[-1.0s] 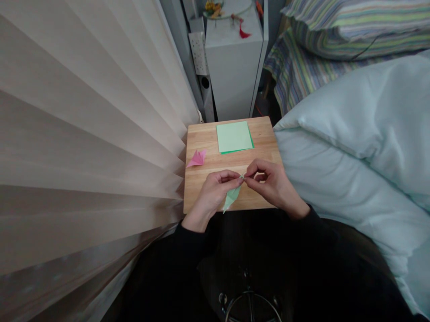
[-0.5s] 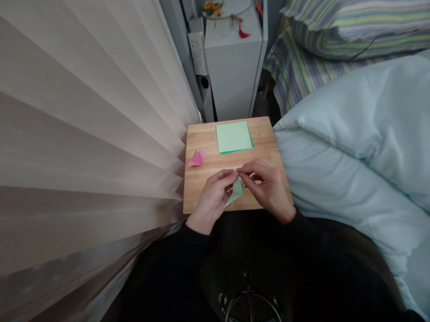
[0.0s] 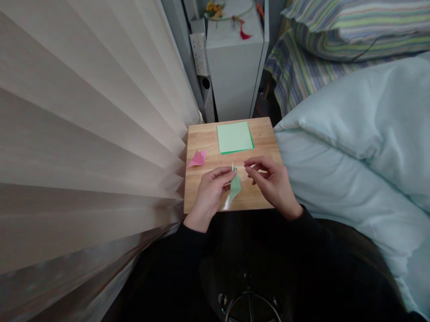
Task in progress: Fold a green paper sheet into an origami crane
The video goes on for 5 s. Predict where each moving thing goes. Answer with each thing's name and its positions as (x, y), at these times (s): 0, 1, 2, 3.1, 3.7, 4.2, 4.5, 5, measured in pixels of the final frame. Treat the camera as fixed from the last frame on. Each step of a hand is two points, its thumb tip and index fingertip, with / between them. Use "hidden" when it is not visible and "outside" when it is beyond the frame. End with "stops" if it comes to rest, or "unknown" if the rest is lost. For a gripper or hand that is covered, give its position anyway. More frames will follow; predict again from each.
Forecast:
light green origami crane: (234, 185) (233, 196) (231, 194) (235, 178) (234, 174) (236, 189) (237, 191) (235, 193)
left hand: (241, 172)/(234, 171) (244, 185)/(241, 182) (243, 179)/(241, 177) (240, 174)/(243, 175) (240, 174)/(244, 176) (241, 173)/(240, 172) (243, 174)/(241, 172) (244, 175)/(240, 171)
right hand: (245, 169)/(243, 167) (240, 181)/(247, 182) (243, 176)/(244, 179) (242, 174)/(247, 177) (244, 177)/(251, 178) (241, 174)/(244, 172) (244, 172)/(246, 174) (243, 175)/(245, 178)

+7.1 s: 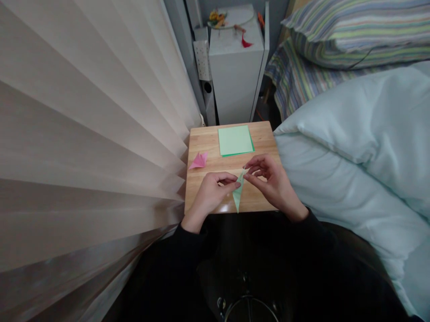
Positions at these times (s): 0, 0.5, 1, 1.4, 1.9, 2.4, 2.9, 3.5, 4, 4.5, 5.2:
light green origami crane: (239, 189) (238, 191) (237, 192) (236, 194) (236, 194) (238, 190) (239, 187) (239, 188) (229, 178) (229, 180) (234, 171)
left hand: (242, 184)/(240, 183) (240, 186)/(241, 184) (240, 187)/(241, 186) (240, 189)/(241, 189) (240, 190)/(241, 189) (244, 187)/(239, 186) (246, 187)/(238, 188) (246, 189)/(239, 188) (232, 179)/(229, 174) (231, 180)/(229, 180) (234, 174)/(232, 175)
right hand: (243, 176)/(249, 168) (245, 177)/(249, 177) (245, 178)/(248, 179) (247, 180)/(251, 183) (247, 179)/(257, 170) (249, 171)/(249, 172) (249, 174)/(249, 178) (248, 173)/(249, 175) (244, 175)/(247, 177) (225, 185)/(232, 196) (232, 180)/(235, 182)

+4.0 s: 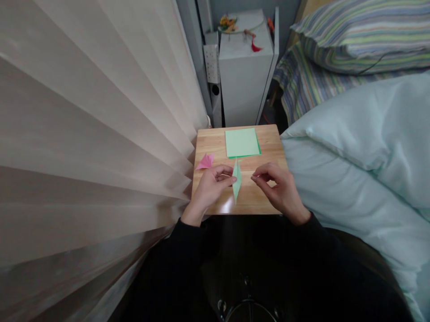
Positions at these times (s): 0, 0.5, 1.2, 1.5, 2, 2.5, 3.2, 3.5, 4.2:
light green origami crane: (236, 180) (236, 182) (241, 172) (244, 171) (248, 175) (250, 178) (233, 174) (216, 161) (217, 151)
left hand: (239, 180)/(236, 175) (237, 181)/(235, 182) (242, 176)/(240, 177) (247, 180)/(242, 178) (251, 178)/(246, 182) (252, 183)/(247, 186) (234, 176)/(231, 170) (214, 160)/(215, 161) (214, 150)/(217, 148)
right hand: (252, 177)/(254, 179) (232, 186)/(239, 198) (240, 182)/(243, 184) (241, 180)/(245, 185) (247, 178)/(250, 186) (253, 175)/(255, 186) (262, 168)/(257, 177) (249, 170)/(248, 179) (248, 166)/(248, 175)

